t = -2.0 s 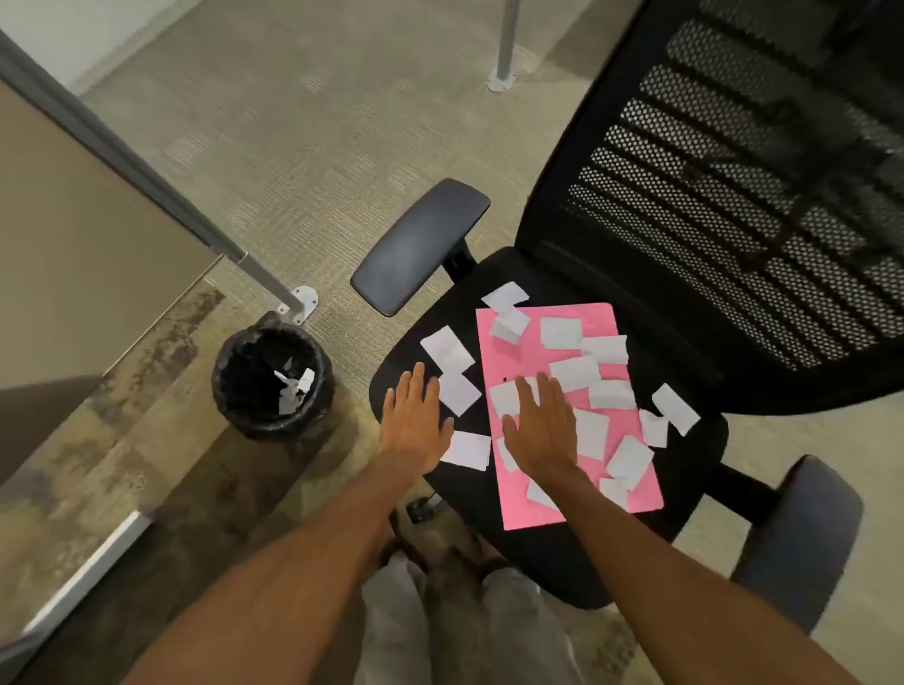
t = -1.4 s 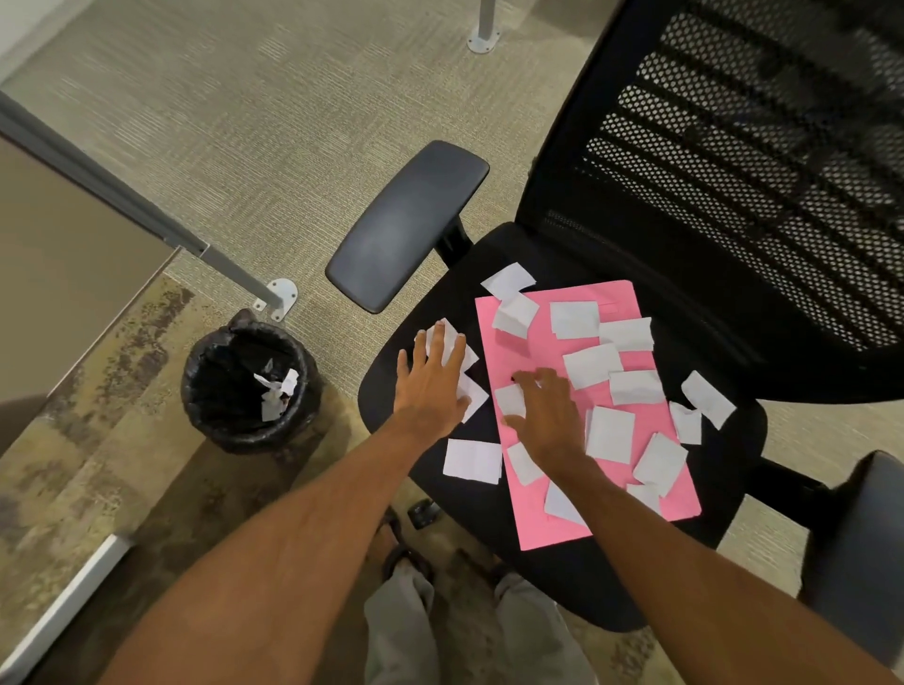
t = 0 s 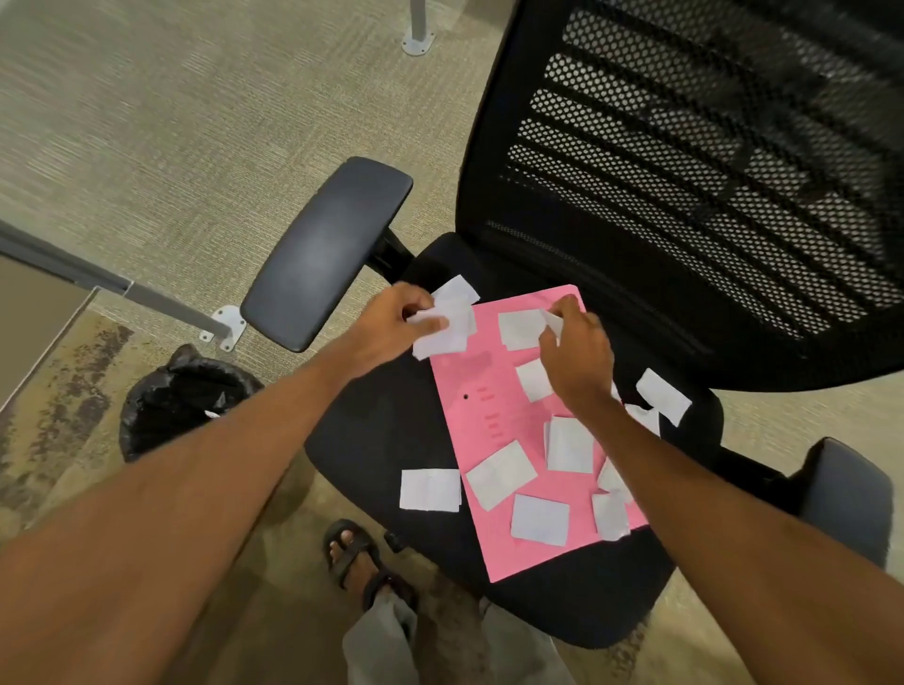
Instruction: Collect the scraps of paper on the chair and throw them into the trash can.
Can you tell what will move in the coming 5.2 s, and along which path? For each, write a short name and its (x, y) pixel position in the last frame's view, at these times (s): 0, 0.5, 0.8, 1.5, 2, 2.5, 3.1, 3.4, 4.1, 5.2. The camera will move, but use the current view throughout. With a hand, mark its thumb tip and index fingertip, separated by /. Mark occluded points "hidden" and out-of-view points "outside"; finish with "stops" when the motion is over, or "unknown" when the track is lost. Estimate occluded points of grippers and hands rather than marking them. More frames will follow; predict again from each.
white paper scraps: (444, 331) (464, 334) (464, 314) (413, 351) (211, 440) (184, 439) (191, 423) (224, 429) (224, 429) hidden
white paper scraps: (552, 325) (517, 330) (512, 337) (480, 324) (271, 412) (233, 409) (213, 398) (224, 409) (224, 409) hidden
left hand: (443, 320)/(431, 314) (450, 321)/(445, 305) (446, 316)/(446, 320) (405, 354)/(383, 326) (201, 454)/(186, 450) (150, 455)/(139, 453) (158, 428)/(142, 436) (156, 439)/(152, 443) (224, 405)/(216, 406) (524, 424)/(517, 388)
right hand: (552, 332)/(552, 316) (522, 344)/(529, 302) (521, 349)/(527, 314) (475, 329)/(481, 307) (225, 432)/(233, 406) (189, 438)/(208, 410) (160, 419)/(210, 396) (186, 421)/(201, 417) (223, 403)/(238, 378) (577, 454)/(567, 404)

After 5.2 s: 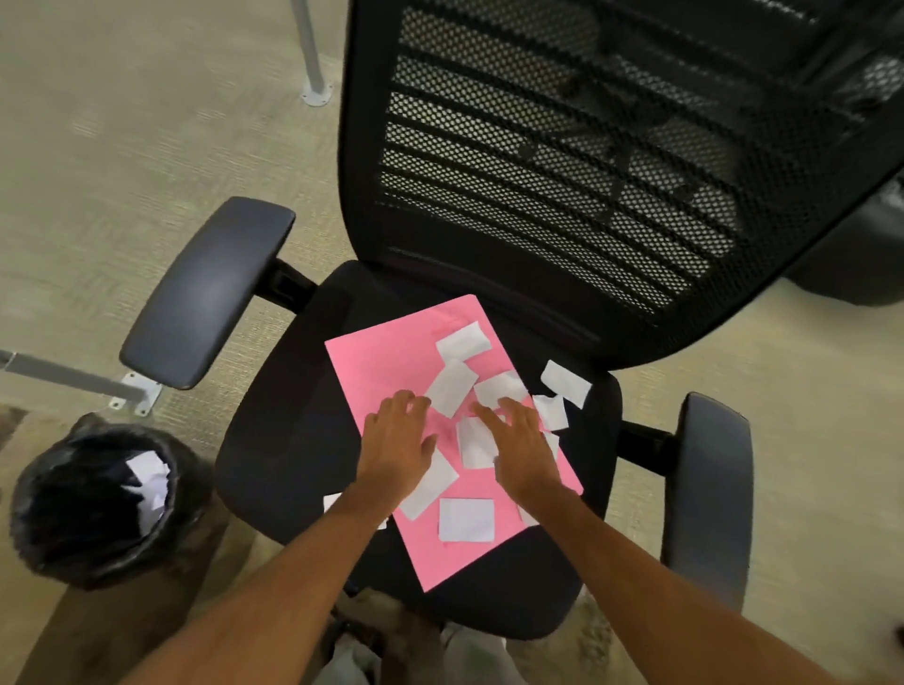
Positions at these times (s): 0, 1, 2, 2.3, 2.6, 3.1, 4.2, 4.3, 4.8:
white paper scraps: (451, 387) (450, 398) (475, 349) (470, 356) (435, 392) (354, 462) (364, 507) (362, 506) (252, 487)
white paper scraps: (476, 442) (483, 432) (522, 410) (531, 415) (527, 413) (486, 399) (413, 494) (412, 488) (304, 459)
left hand: (437, 428)/(427, 395) (448, 411)/(440, 380) (462, 362)/(460, 340) (466, 370)/(455, 345) (445, 397)/(436, 392) (371, 462)/(355, 460) (350, 511)/(332, 520) (351, 512)/(328, 507) (260, 490)/(233, 490)
right hand: (492, 448)/(475, 402) (500, 416)/(494, 409) (538, 394)/(537, 383) (549, 404)/(558, 388) (540, 406)/(548, 388) (492, 384)/(502, 369) (418, 470)/(407, 460) (415, 468)/(412, 457) (298, 451)/(310, 420)

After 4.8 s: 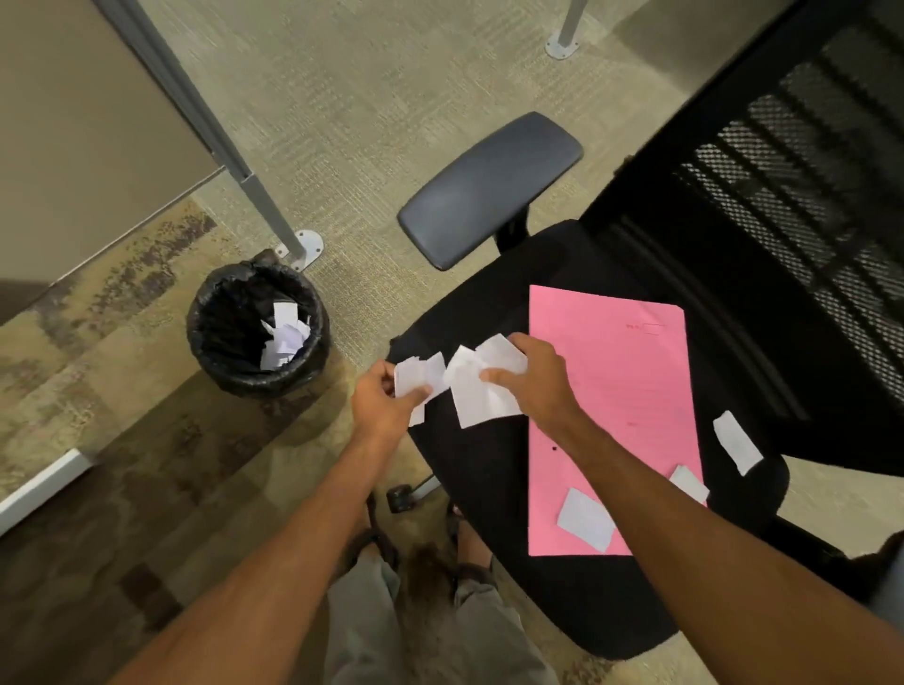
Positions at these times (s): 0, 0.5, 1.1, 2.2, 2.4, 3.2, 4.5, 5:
white paper scraps: (420, 381) (255, 359) (233, 336) (258, 331) (258, 331) hidden hidden hidden
white paper scraps: (483, 381) (298, 338) (262, 327) (268, 322) (268, 322) hidden hidden hidden
white paper scrap: (586, 520) (586, 520) (586, 520) (586, 520) (586, 520) (586, 520) (659, 526) (620, 531)
white paper scraps: (689, 484) (689, 484) (689, 484) (689, 484) (689, 484) (689, 484) (748, 455) (715, 445)
left hand: (430, 387)/(411, 375) (263, 354)/(239, 343) (235, 332)/(213, 330) (303, 296)/(277, 279) (375, 311)/(352, 282) (612, 517)/(623, 463) (684, 548)/(683, 486) (663, 526)/(663, 492)
right hand: (480, 371)/(496, 349) (302, 328)/(309, 316) (264, 321)/(277, 305) (298, 310)/(319, 277) (379, 311)/(402, 281) (675, 468)/(712, 449) (751, 463)/(760, 462) (714, 458)/(747, 441)

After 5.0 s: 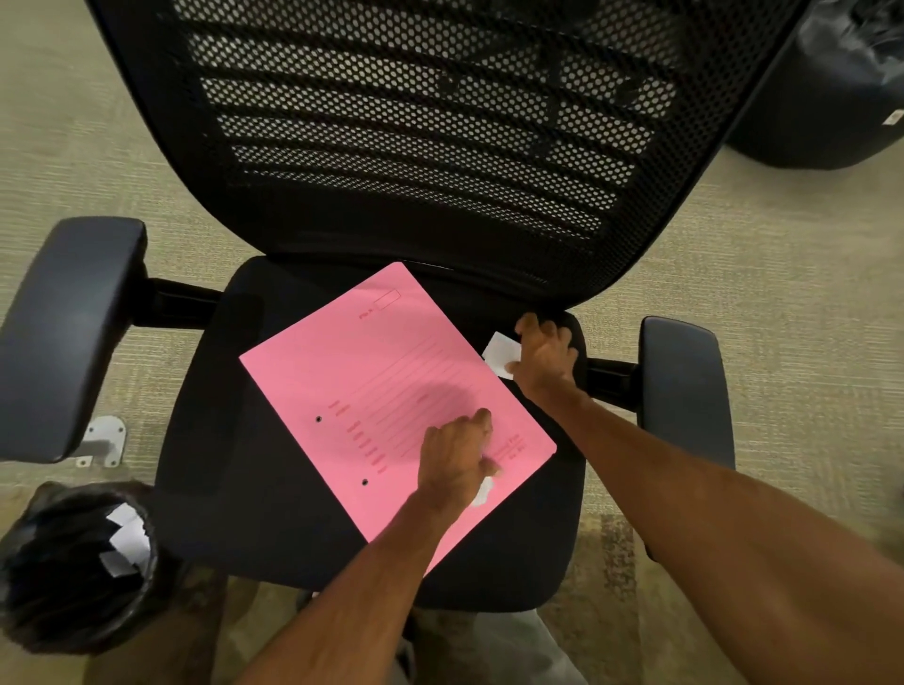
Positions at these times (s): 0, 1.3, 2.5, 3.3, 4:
white paper scrap: (482, 490) (99, 540) (75, 604) (87, 572) (87, 572)
white paper scraps: (501, 354) (153, 495) (87, 570) (101, 548) (101, 548)
left hand: (507, 458)/(488, 429) (102, 502)/(75, 525) outside/(33, 620) outside (89, 529)/(48, 517)
right hand: (509, 365)/(523, 328) (141, 502)/(139, 483) (72, 589)/(69, 554) (8, 597)/(4, 549) (101, 518)/(110, 450)

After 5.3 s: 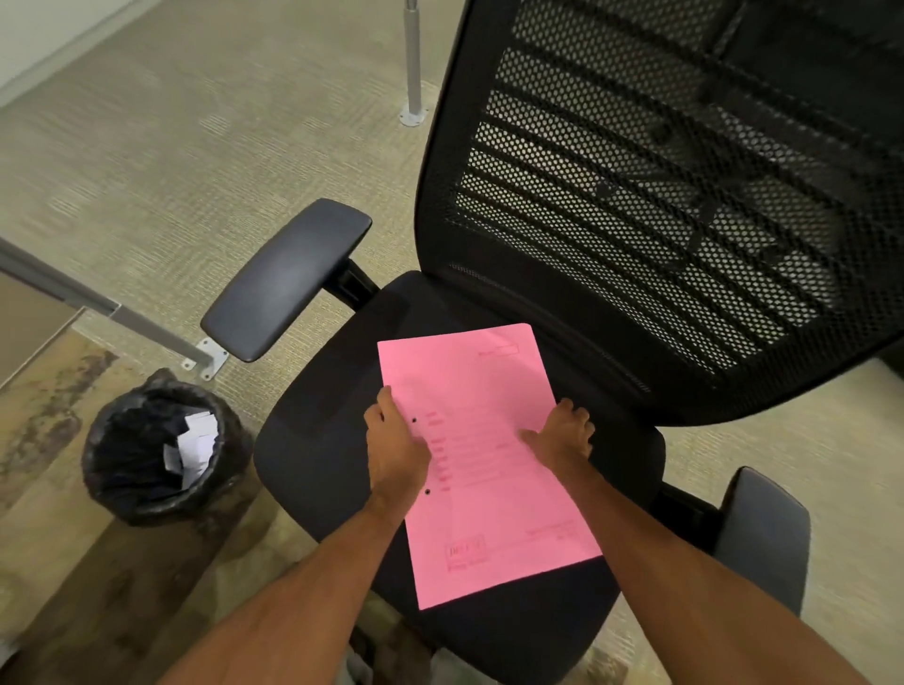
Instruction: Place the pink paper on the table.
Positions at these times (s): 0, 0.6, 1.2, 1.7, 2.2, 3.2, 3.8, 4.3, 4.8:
pink paper folder: (482, 458) (460, 461) (357, 496) (147, 624) outside hidden hidden hidden hidden
left hand: (416, 427)/(395, 392) (374, 442)/(363, 426) (253, 531)/(235, 515) outside outside unknown
right hand: (519, 432)/(567, 408) (501, 422)/(526, 405) (395, 430)/(410, 403) (192, 521)/(187, 469) outside unknown

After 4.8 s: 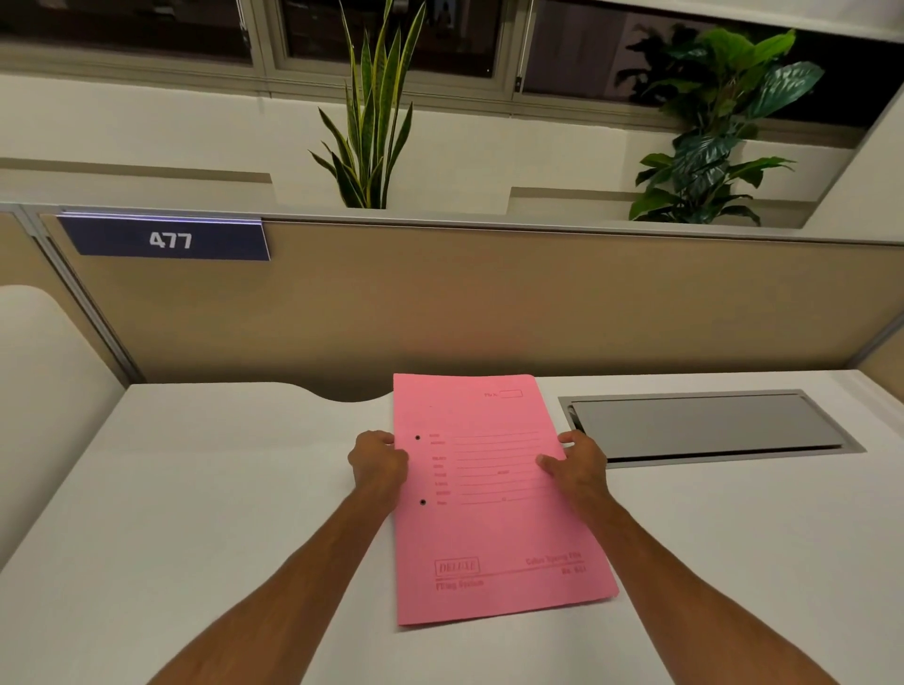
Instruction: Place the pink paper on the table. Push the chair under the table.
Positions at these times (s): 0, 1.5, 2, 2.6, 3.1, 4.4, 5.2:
pink paper folder: (489, 489) (463, 475) (463, 475) hidden hidden hidden hidden
left hand: (400, 450)/(398, 442) (667, 592)/(618, 531) outside unknown
right hand: (538, 461)/(560, 443) (726, 629)/(767, 571) outside unknown

